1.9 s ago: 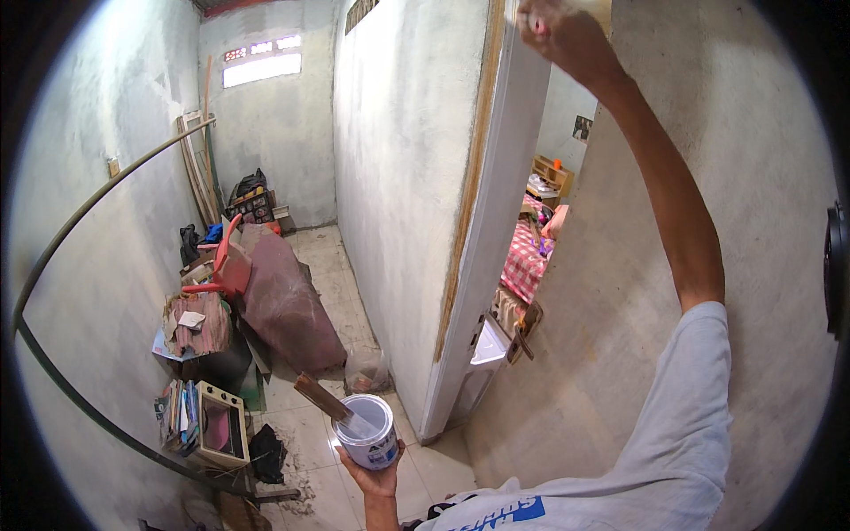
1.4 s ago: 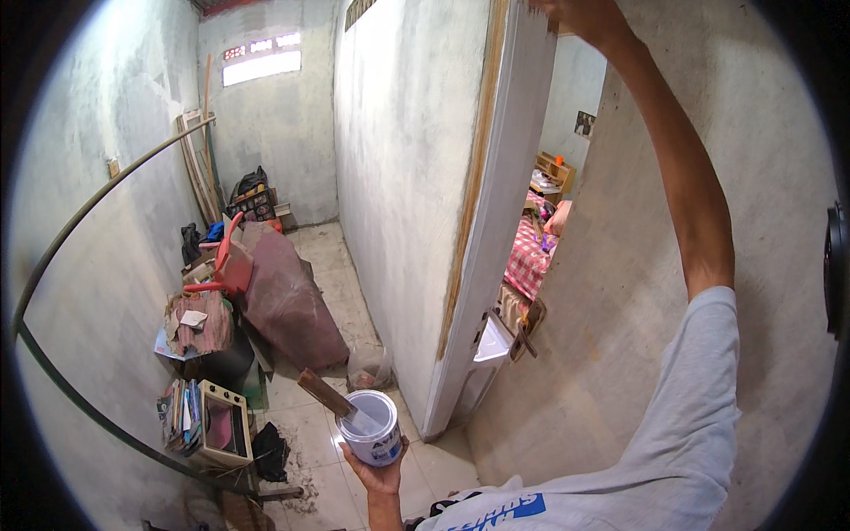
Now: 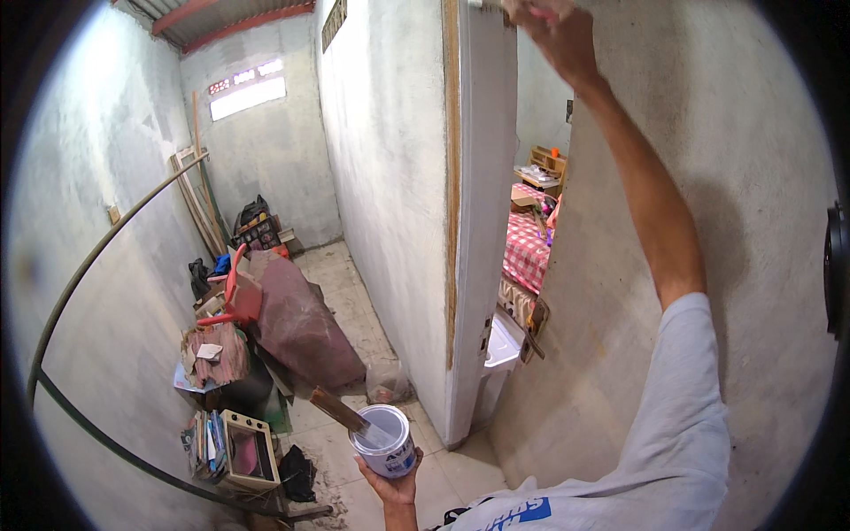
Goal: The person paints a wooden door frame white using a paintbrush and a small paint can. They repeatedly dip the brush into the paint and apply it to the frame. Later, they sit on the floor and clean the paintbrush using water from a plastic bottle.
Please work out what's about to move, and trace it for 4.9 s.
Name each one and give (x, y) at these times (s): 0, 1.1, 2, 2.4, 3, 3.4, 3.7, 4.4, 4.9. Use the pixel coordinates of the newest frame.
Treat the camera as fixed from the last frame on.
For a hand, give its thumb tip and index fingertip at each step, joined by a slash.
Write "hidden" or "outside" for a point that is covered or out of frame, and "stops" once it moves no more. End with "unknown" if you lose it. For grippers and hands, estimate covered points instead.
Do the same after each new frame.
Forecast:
paintbrush with red-tipped handle: (511, 7) (521, 18) (521, 62) (503, 49) (492, 328) (508, 232) (502, 390) (529, 382) (522, 382)
small paint can with wooden stir stick: (384, 441) (380, 441) (380, 443) (380, 441) (377, 445) (376, 448) (374, 448) (374, 458) (373, 461)
grey door with metal lever handle: (631, 285) (631, 285) (631, 285) (631, 285) (631, 285) (631, 285) (631, 285) (631, 285) (562, 302)
right hand: (509, 12)/(519, 4) (542, 17)/(541, 18) (520, 84)/(519, 63) (530, 59)/(522, 50) (500, 347)/(493, 330) (512, 263)/(514, 242) (503, 385)/(501, 377) (537, 340)/(549, 334) (532, 331)/(534, 336)

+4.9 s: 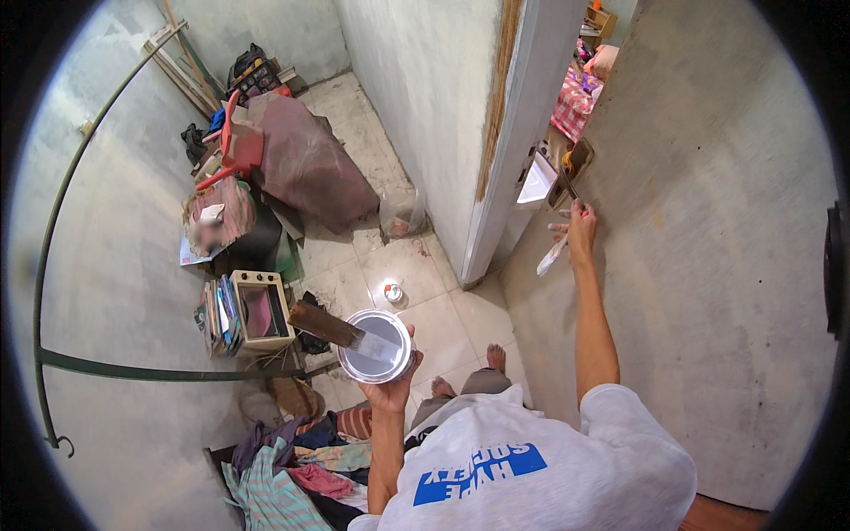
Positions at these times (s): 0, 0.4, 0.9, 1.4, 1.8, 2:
paintbrush with red-tipped handle: (552, 254) (545, 258) (530, 263) stops
small paint can with wooden stir stick: (376, 346) (376, 350) (380, 350) (381, 351) (385, 358) (391, 363)
grey door with metal lever handle: (677, 246) (666, 245) (659, 243) (647, 245) (631, 239) (600, 230)
left hand: (346, 357)/(373, 323) (351, 355)/(378, 326) (350, 351)/(380, 325) (357, 351)/(382, 324) (362, 351)/(388, 328) (371, 356)/(393, 336)
right hand: (576, 198)/(574, 202) (572, 203)/(564, 208) (549, 207)/(539, 213) (550, 204)/(541, 215) (554, 207)/(543, 213) (556, 210)/(544, 220)

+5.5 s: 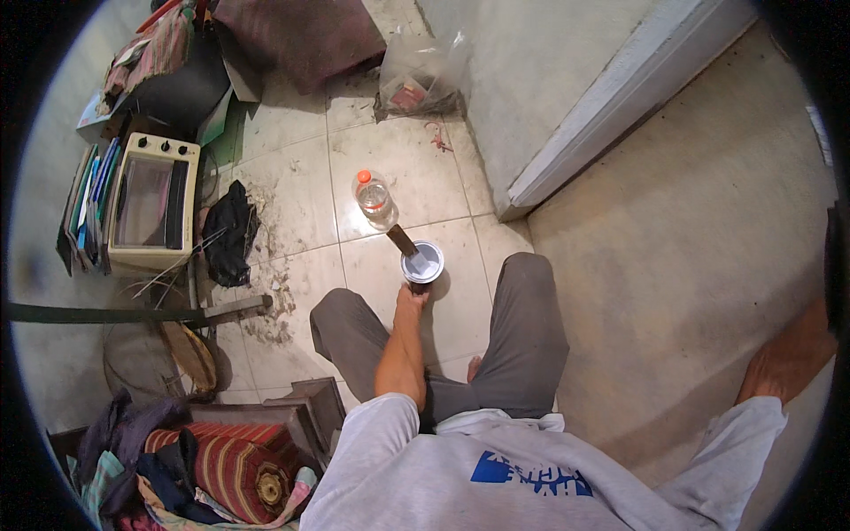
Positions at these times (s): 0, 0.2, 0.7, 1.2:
left hand: (399, 280)/(412, 274) (416, 291)/(423, 293) (434, 282)/(441, 281) (332, 270)/(349, 258)

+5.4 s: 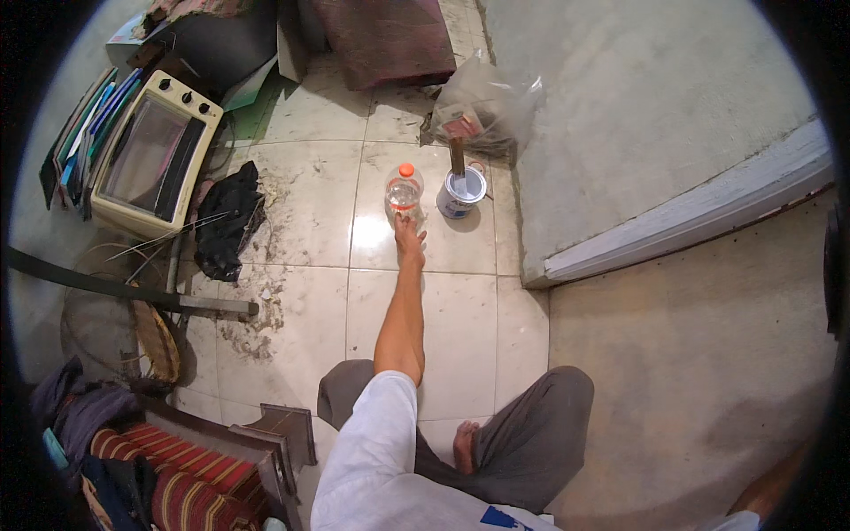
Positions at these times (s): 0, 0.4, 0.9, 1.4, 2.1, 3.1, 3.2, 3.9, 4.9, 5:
small paint can with wooden stir stick: (461, 192) (461, 192) (457, 167) stops
clear plastic bottle with orange cap: (404, 192) (402, 169) stops
left hand: (412, 219)/(396, 212) (423, 207)/(422, 209) (442, 193)/(443, 192) (408, 303)/(416, 298) (280, 424)/(288, 421) (192, 179)/(206, 200) (188, 166)/(201, 187) (246, 158)/(255, 191) (351, 16)/(347, 48) outside

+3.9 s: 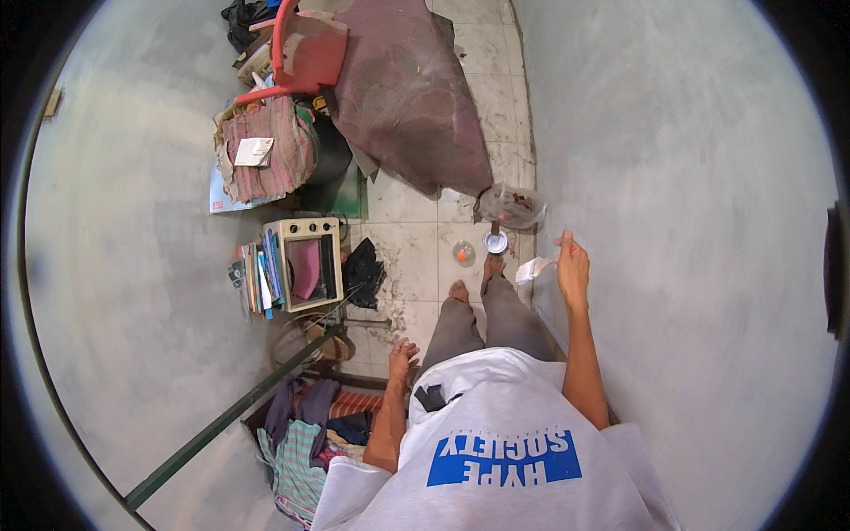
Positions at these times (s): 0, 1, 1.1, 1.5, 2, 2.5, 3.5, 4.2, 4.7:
paintbrush with red-tipped handle: (537, 267) (514, 221) (505, 205) (441, 180) (439, 183) (450, 173) (460, 159) (462, 165) (462, 167)
left hand: (406, 343)/(407, 339) (425, 309)/(425, 301) (430, 294)/(434, 285) (455, 174)/(483, 180) (453, 187)/(460, 197) (463, 184)/(466, 196) (472, 172)/(474, 185) stops
right hand: (564, 233)/(560, 245) (533, 224)/(525, 222) (524, 216)/(520, 214) (459, 188)/(461, 188) (297, 337)/(250, 295) (337, 469)/(179, 368) (365, 422)/(151, 305) (290, 458)/(167, 313) (266, 441)/(163, 300)

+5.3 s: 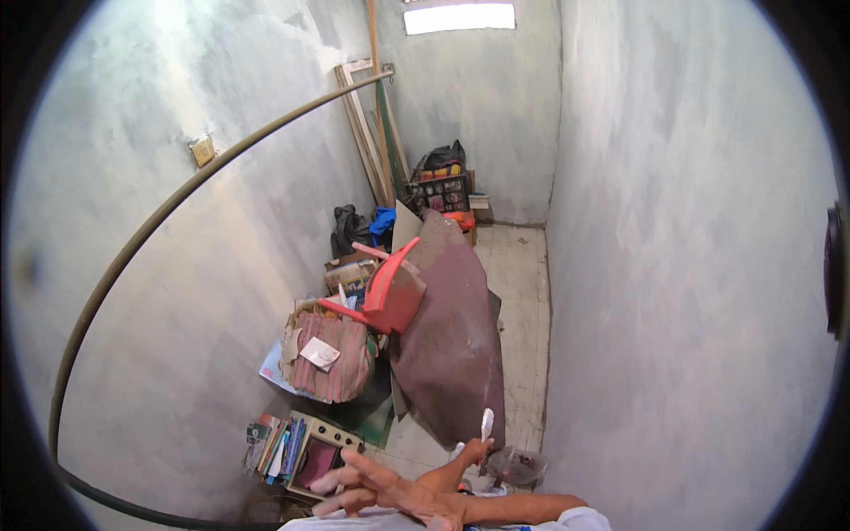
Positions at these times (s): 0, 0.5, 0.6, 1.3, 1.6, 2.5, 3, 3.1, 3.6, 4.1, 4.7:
paintbrush with red-tipped handle: (486, 429) (490, 423) (487, 409) (508, 412) (538, 419) (534, 435) (534, 434) (532, 434) (529, 436) (525, 434) (542, 445)
left hand: (494, 437)/(491, 451) (498, 419)/(506, 429) (495, 416)/(508, 425) (511, 412)/(536, 419) (480, 472)/(486, 473) (418, 438)/(438, 437) (424, 428)/(448, 422) (445, 438)/(460, 437) (551, 489)/(608, 521) (597, 511)/outside (379, 411)/(426, 434)
right hand: (450, 516)/(338, 457) (470, 468)/(424, 410) (466, 437)/(462, 406) (512, 432)/(525, 414) (557, 433)/(555, 427) (558, 450)/(549, 442) (559, 450)/(550, 443) (557, 450)/(547, 444) (553, 451)/(544, 444) (552, 450)/(543, 443) (563, 459)/(559, 455)

